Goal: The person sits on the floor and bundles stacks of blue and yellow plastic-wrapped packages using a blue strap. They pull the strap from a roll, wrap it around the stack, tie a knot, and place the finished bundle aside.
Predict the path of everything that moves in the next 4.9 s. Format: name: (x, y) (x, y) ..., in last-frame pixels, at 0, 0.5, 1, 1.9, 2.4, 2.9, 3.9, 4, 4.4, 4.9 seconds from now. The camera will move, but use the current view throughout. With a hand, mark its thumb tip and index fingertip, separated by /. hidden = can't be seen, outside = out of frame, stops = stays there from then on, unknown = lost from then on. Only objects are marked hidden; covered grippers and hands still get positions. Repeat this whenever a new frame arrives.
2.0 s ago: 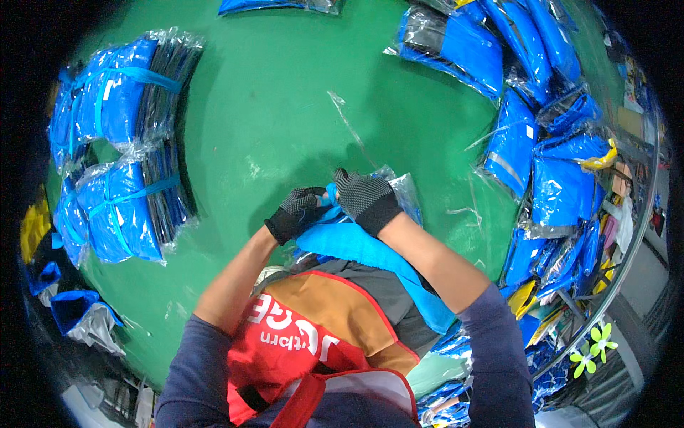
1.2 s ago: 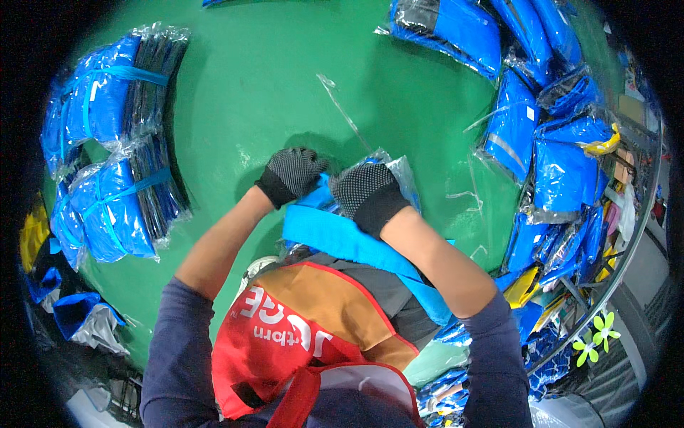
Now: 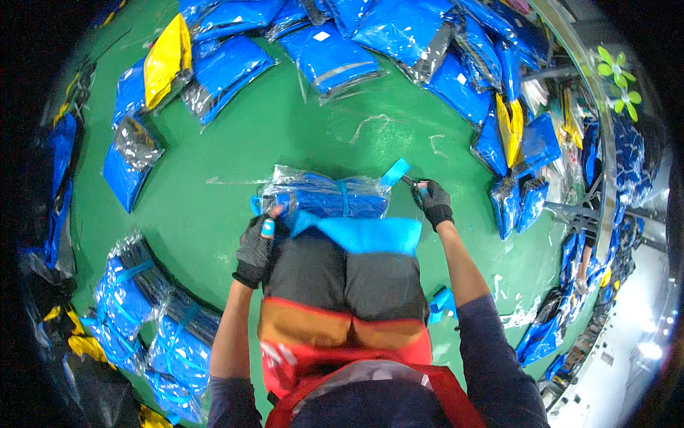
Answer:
strapped bundle of blue packages: (326, 198) (326, 198) (317, 220) (339, 205) (144, 302) (136, 244) stops
black scissors: (415, 184) (417, 186) (382, 214) hidden hidden (274, 238) hidden hidden hidden hidden
long blue strap: (363, 233) (328, 283) (285, 314) (285, 314) (285, 314) (285, 314) (433, 324) (430, 320) (380, 260) (521, 327)
left hand: (271, 223)/(278, 215) (256, 291)/(242, 296) (260, 253)/(258, 244) (271, 224)/(276, 211) (111, 365)/(112, 349) (98, 338)/(89, 334) (413, 287)/(415, 266) (408, 286)/(412, 265) (411, 246)/(410, 241) (452, 276)/(451, 258)
right hand: (422, 185)/(422, 182) (420, 198)/(429, 183) (403, 247)/(373, 239) (404, 199)/(400, 194) (171, 248)/(159, 245) (269, 248)/(272, 247) (453, 308)/(454, 314) (446, 313)/(447, 319) (488, 327)/(494, 328) unknown

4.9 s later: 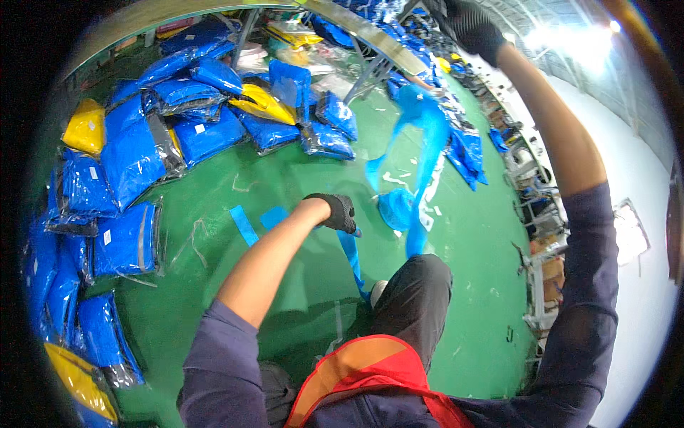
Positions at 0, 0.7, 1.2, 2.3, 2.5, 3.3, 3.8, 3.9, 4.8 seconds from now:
black scissors: hidden (347, 184) (447, 201) (340, 242) (295, 233) hidden hidden hidden hidden
long blue strap: (422, 198) (297, 298) (348, 287) (274, 315) (209, 273) (211, 285) (247, 331) (251, 326) (248, 279)
blue package with black edge: (139, 155) (139, 155) (139, 155) (139, 155) (139, 155) (139, 155) (139, 155) (139, 155) (137, 169)
left hand: (356, 232)/(341, 225) (186, 265)/(187, 258) (261, 355)/(255, 344) (201, 286)/(196, 279) (129, 227)/(134, 221) (121, 422)/(116, 421) outside outside (226, 290)/(205, 266)
right hand: (424, 9)/outside (342, 193)/(353, 188) (433, 191)/(440, 183) (324, 249)/(332, 252) (289, 255)/(288, 251) (369, 136)/(373, 133) (340, 158)/(340, 158) (328, 169)/(329, 170) (172, 155)/(173, 158)

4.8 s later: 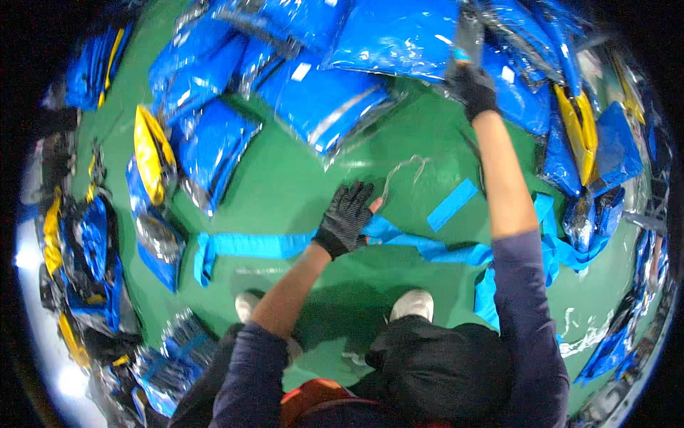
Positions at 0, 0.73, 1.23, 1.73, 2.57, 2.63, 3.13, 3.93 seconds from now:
long blue strap: (401, 239) (430, 253) (444, 266) stops
blue package with black edge: (401, 37) (345, 249) (345, 251) (345, 251) hidden hidden hidden hidden
blue package with grey stripe: (326, 105) (326, 105) (326, 105) (320, 138) (331, 249) (328, 251) (347, 218) (347, 218)
blue wrapped package: (195, 53) (195, 53) (195, 53) (195, 53) (195, 53) (195, 53) (195, 53) (338, 104)
blue wrapped package: hidden hidden hidden hidden (403, 5) (403, 5) (403, 5) (476, 33)
left hand: (371, 239)/(379, 201) (213, 245)/(207, 235) (370, 273)/(357, 237) (276, 242)/(285, 232) (283, 269)/(274, 264) (284, 269)/(275, 263) (300, 263)/(293, 261) (296, 136)/(302, 142)
right hand: (458, 66)/(455, 69) (372, 211)/(373, 198) (380, 126)/(401, 113) (359, 143)/(360, 150) (356, 283)/(374, 251) (355, 284)/(374, 252) (403, 269)/(407, 244) (506, 67)/(514, 56)

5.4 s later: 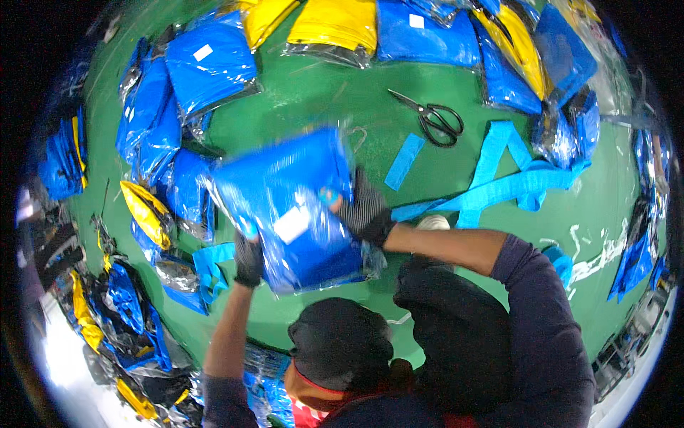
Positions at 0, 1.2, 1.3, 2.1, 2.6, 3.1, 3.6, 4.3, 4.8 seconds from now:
blue wrapped package: (294, 212) (309, 222) (309, 221) (317, 217) (317, 217) (317, 217) hidden hidden hidden
blue wrapped package: (212, 64) (212, 64) (212, 64) (246, 63) (276, 116) (268, 109) (284, 275) (295, 266) (313, 214)
blue wrapped package: (192, 193) (192, 193) (192, 193) (201, 214) hidden hidden hidden hidden hidden
left hand: (250, 228)/(246, 218) (297, 246)/(289, 246) (295, 244)/(288, 246) (211, 252)/(213, 243) (243, 140)/(257, 138) (213, 121)/(233, 119) (241, 278)/(241, 271) (279, 282)/(274, 272) (280, 206)/(274, 189)
right hand: (320, 193)/(348, 167) (323, 190)/(332, 182) (325, 189)/(331, 178) (298, 53)/(297, 55) (295, 97)/(313, 88) (284, 85)/(296, 85) (338, 274)/(348, 219) (344, 275)/(349, 239) (341, 191)/(371, 182)

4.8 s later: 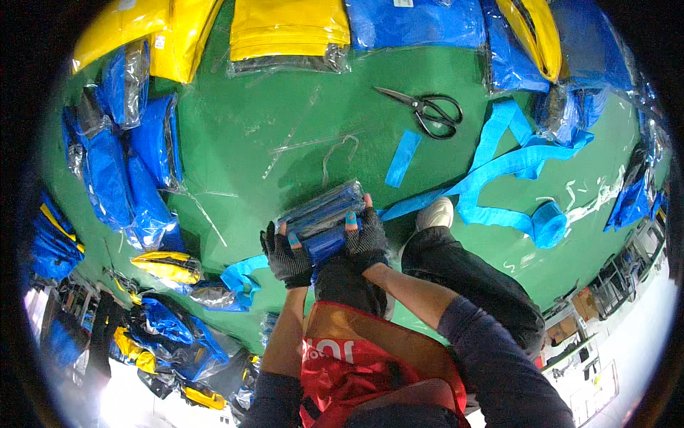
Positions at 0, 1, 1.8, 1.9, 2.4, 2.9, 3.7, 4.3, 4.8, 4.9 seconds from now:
blue wrapped package: hidden hidden (318, 121) (301, 134) (296, 132) (311, 272) (322, 265) (323, 255) (321, 220) (322, 220)
blue wrapped package: hidden outside (243, 110) hidden hidden hidden hidden hidden hidden hidden
left hand: (292, 236)/(281, 221) outside (253, 151)/(262, 145) (247, 153)/(260, 142) (243, 136)/(262, 131) (259, 286)/(249, 273) (310, 295)/(303, 289) (293, 289)/(278, 275) (279, 235)/(277, 230) (278, 231)/(271, 228)
right hand: (348, 218)/(373, 195) outside (360, 154)/(370, 119) (344, 166)/(358, 124) (313, 118)/(331, 95) (352, 271)/(359, 218) (362, 265)/(371, 234) (367, 267)/(396, 227) (342, 198)/(351, 198) (341, 193)/(348, 195)

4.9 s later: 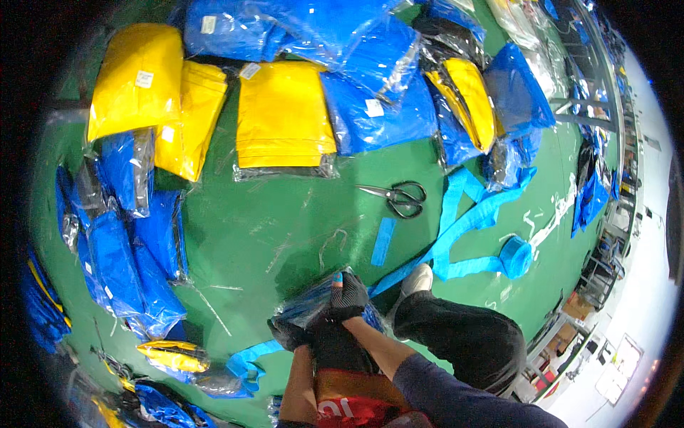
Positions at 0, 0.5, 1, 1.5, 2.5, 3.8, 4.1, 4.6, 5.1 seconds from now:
blue wrapped package: (326, 19) outside (256, 198) (223, 247) hidden hidden hidden hidden hidden
blue wrapped package: (383, 62) (383, 51) (389, 104) (274, 206) (251, 274) (243, 243) (244, 239) (307, 346) (337, 359)
left hand: (279, 318)/(270, 316) (294, 54)/(285, 62) (279, 242)/(289, 232) (259, 257)/(246, 242) (213, 290)/(197, 273) (228, 278)/(236, 266) (211, 266)/(225, 254) (257, 391)/(252, 374) (327, 387)/(316, 383)
right hand: (336, 278)/(341, 279) (393, 83)/(402, 90) (384, 185)/(413, 154) (335, 193)/(341, 172) (272, 250)/(279, 209) (265, 233)/(285, 192) (263, 233)/(274, 207) (351, 352)/(341, 304) (371, 359)/(368, 329)

